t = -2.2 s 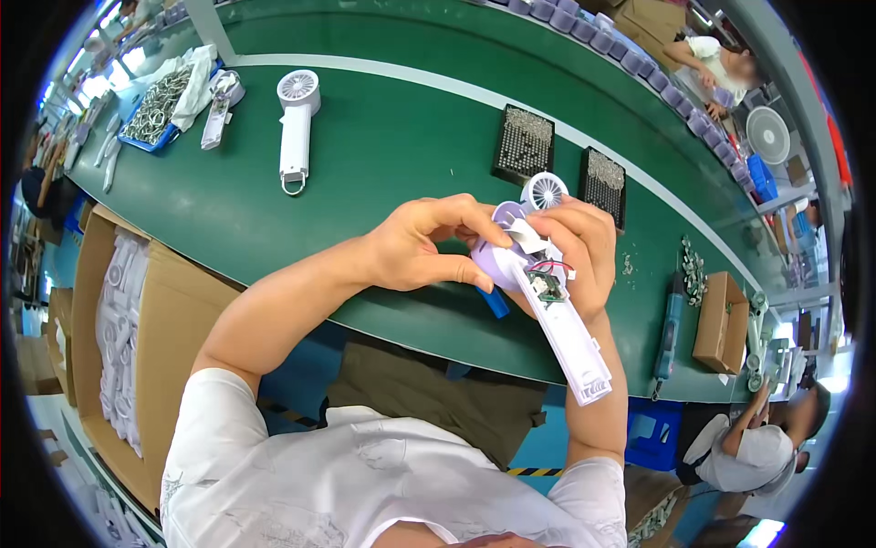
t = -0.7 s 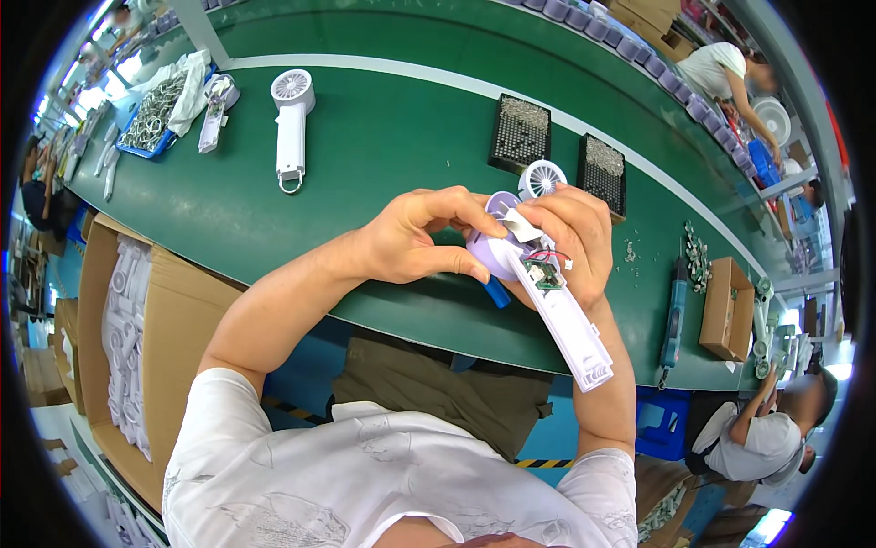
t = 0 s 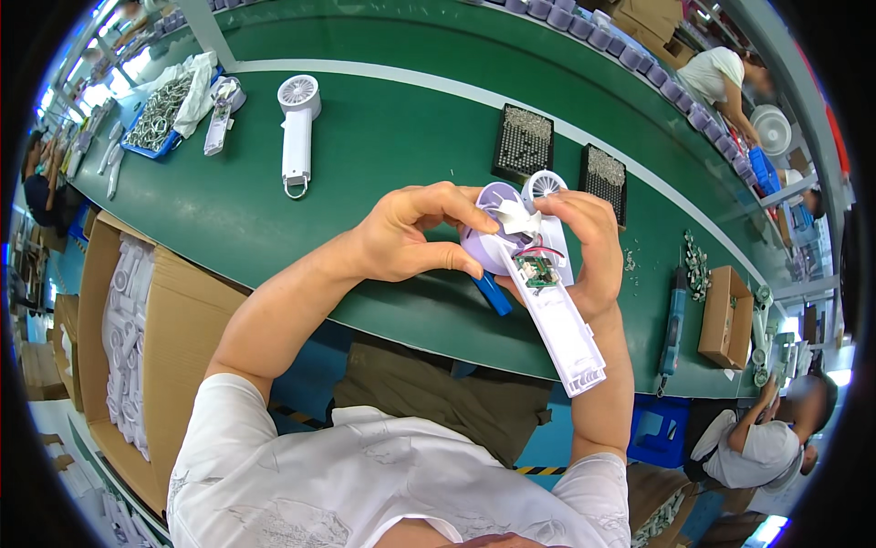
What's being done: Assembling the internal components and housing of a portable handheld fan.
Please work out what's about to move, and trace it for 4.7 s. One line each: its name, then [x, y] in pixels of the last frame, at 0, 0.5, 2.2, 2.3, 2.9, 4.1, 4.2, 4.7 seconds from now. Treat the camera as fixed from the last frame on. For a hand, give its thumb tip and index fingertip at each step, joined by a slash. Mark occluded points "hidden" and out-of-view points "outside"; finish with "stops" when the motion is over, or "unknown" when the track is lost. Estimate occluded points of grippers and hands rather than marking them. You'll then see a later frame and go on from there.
open lavender fan housing with white blade and circuit board: [541, 281] [540, 278] [542, 288] [541, 287] [541, 296] [548, 268] [548, 266] [547, 259]
left hand: [471, 273]/[487, 230] [470, 276]/[491, 224] [479, 285]/[493, 237] [477, 284]/[492, 235] [476, 287]/[492, 244] [484, 264]/[500, 219] [485, 262]/[499, 218] [483, 254]/[496, 211]
right hand: [512, 264]/[550, 200] [509, 268]/[553, 206] [512, 253]/[566, 196] [509, 254]/[565, 195] [490, 289]/[552, 209] [501, 242]/[562, 189] [500, 242]/[562, 187] [505, 241]/[555, 185]

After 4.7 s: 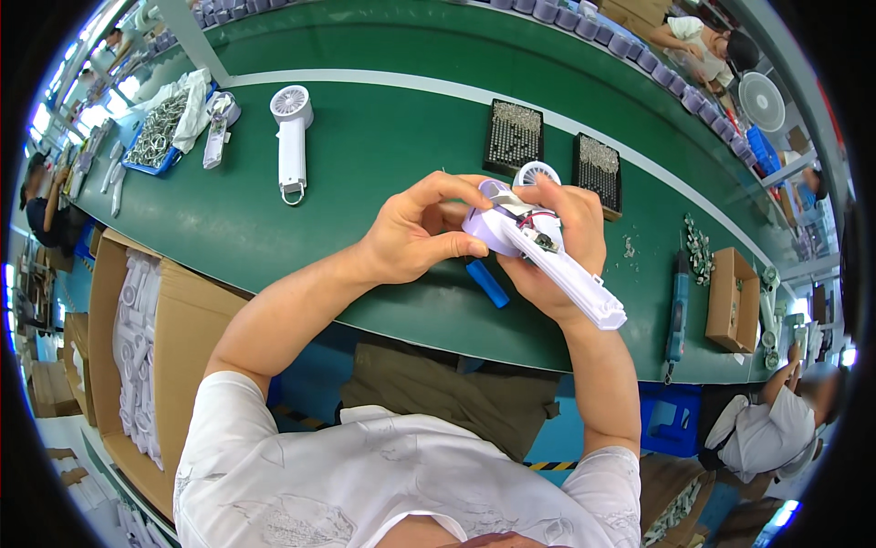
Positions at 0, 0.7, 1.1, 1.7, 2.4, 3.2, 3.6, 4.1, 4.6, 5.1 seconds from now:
open lavender fan housing with white blade and circuit board: [539, 249] [522, 182] [520, 213] [473, 199] [507, 242] [502, 280] [484, 292] [492, 263] [468, 184] [481, 209]
left hand: [476, 248]/[485, 205] [464, 203]/[461, 160] [465, 223]/[465, 183] [425, 220]/[419, 182] [448, 252]/[449, 213] [447, 282]/[435, 179] [439, 251]/[460, 242] [437, 233]/[461, 211] [428, 157]/[440, 139] [448, 175]/[460, 165]
right hand: [498, 235]/[540, 174] [475, 225]/[511, 170] [474, 227]/[503, 173] [462, 241]/[474, 188] [476, 242]/[498, 193] [472, 274]/[484, 228] [484, 264]/[471, 235] [489, 235]/[477, 196] [507, 161]/[495, 152] [474, 188]/[483, 177]

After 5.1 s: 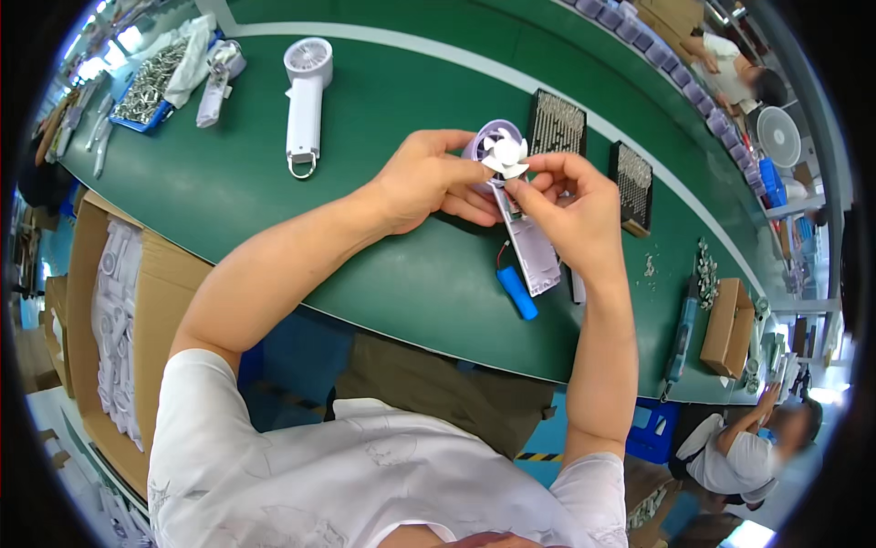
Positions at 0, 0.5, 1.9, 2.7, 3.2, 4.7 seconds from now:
open lavender fan housing with white blade and circuit board: [517, 210] [517, 201] [516, 188] [514, 187] [513, 188] [509, 199]
left hand: [489, 168]/[496, 156] [485, 166]/[484, 157] [498, 165]/[488, 145] [491, 170]/[485, 139] [490, 169]/[485, 132] [494, 171]/[490, 150]
right hand: [513, 186]/[523, 175] [525, 189]/[528, 181] [533, 195]/[540, 164] [534, 200]/[532, 176] [538, 193]/[537, 178] [530, 207]/[527, 193]

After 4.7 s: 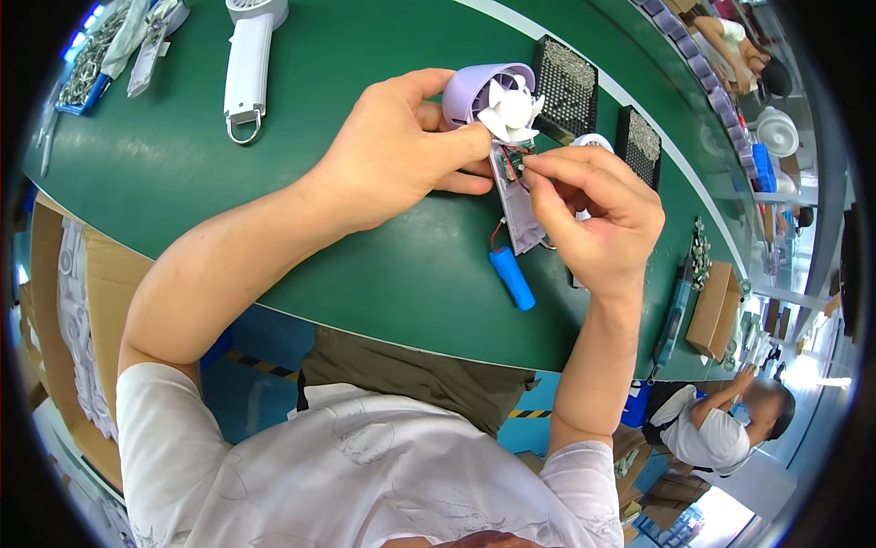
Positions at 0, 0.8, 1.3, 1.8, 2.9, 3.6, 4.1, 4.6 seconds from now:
open lavender fan housing with white blade and circuit board: [511, 164] [510, 157] [508, 155] [497, 137] [505, 126] stops
left hand: [496, 128]/[486, 100] [500, 129]/[490, 95] [502, 125]/[491, 100] [483, 106]/[472, 101] [488, 98]/[484, 112] [488, 102]/[485, 120] [488, 82]/[482, 117] [471, 86]/[460, 122]
right hand: [536, 175]/[536, 160] [532, 177]/[542, 153] [525, 175]/[537, 161] [514, 149]/[517, 140] [521, 125]/[528, 128] [524, 125]/[524, 130] [531, 117]/[527, 122] [526, 119]/[531, 124]

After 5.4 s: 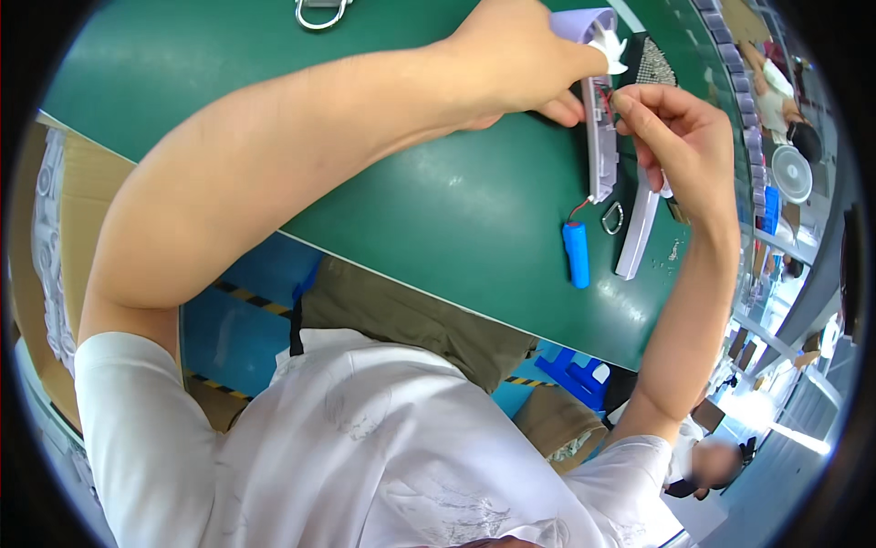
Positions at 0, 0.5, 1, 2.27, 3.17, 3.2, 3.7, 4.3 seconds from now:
open lavender fan housing with white blade and circuit board: [598, 104] [601, 104] [600, 104] [603, 105] [604, 106] [604, 106] [603, 103] [607, 85]
left hand: [603, 59]/[590, 72] [605, 56]/[591, 63] [601, 69]/[575, 68] [612, 72]/[586, 65] [613, 78]/[589, 70] [614, 79]/[589, 71] [605, 70]/[581, 55] [600, 39]/[581, 42]
right hand: [624, 101]/[617, 100] [622, 122]/[619, 113] [623, 120]/[621, 111] [616, 125]/[620, 114] [617, 123]/[618, 120] [618, 123]/[619, 119] [612, 121]/[613, 114] [613, 149]/[657, 120]

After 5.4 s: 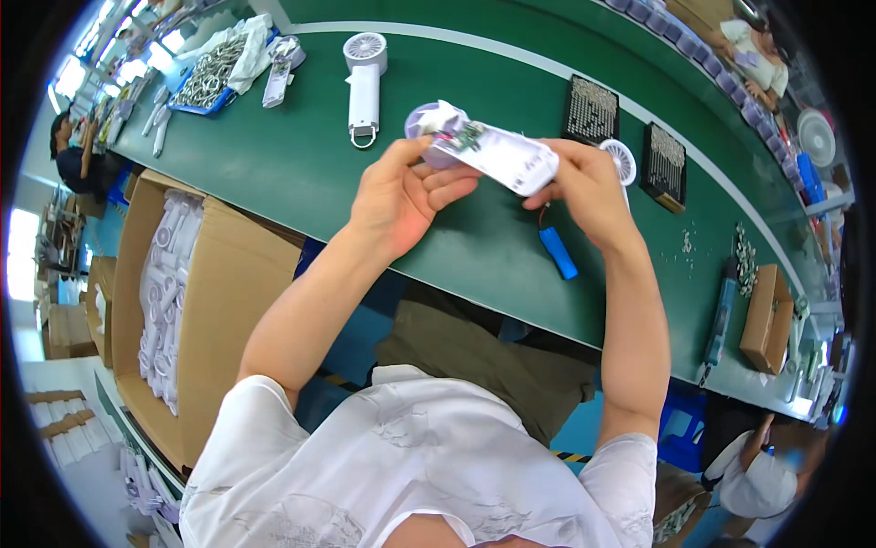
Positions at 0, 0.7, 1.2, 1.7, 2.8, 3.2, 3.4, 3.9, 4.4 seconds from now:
open lavender fan housing with white blade and circuit board: [476, 144] [480, 179] [496, 157] hidden [507, 177] [515, 183] [519, 183] [522, 183] [513, 195]
blue cylindrical battery with wire: [558, 253] [558, 253] [558, 253] [558, 253] [558, 253] [558, 253] [558, 253] [549, 283] [598, 254]
left hand: [419, 136]/[449, 137] [436, 157]/[454, 158] [453, 141]/[466, 141] [473, 153]/[474, 162] [477, 196]/[513, 122] [480, 200]/[516, 121] [481, 197]/[520, 121] [485, 197]/[523, 131] [469, 203]/[521, 144]
right hand: [538, 144]/[517, 149] [501, 163]/[493, 145] [507, 186]/[505, 148] [536, 194]/[525, 163] [525, 206]/[511, 175] [548, 208]/[553, 165] [573, 249]/[593, 233] [540, 294]/[547, 255] [597, 209]/[591, 205]

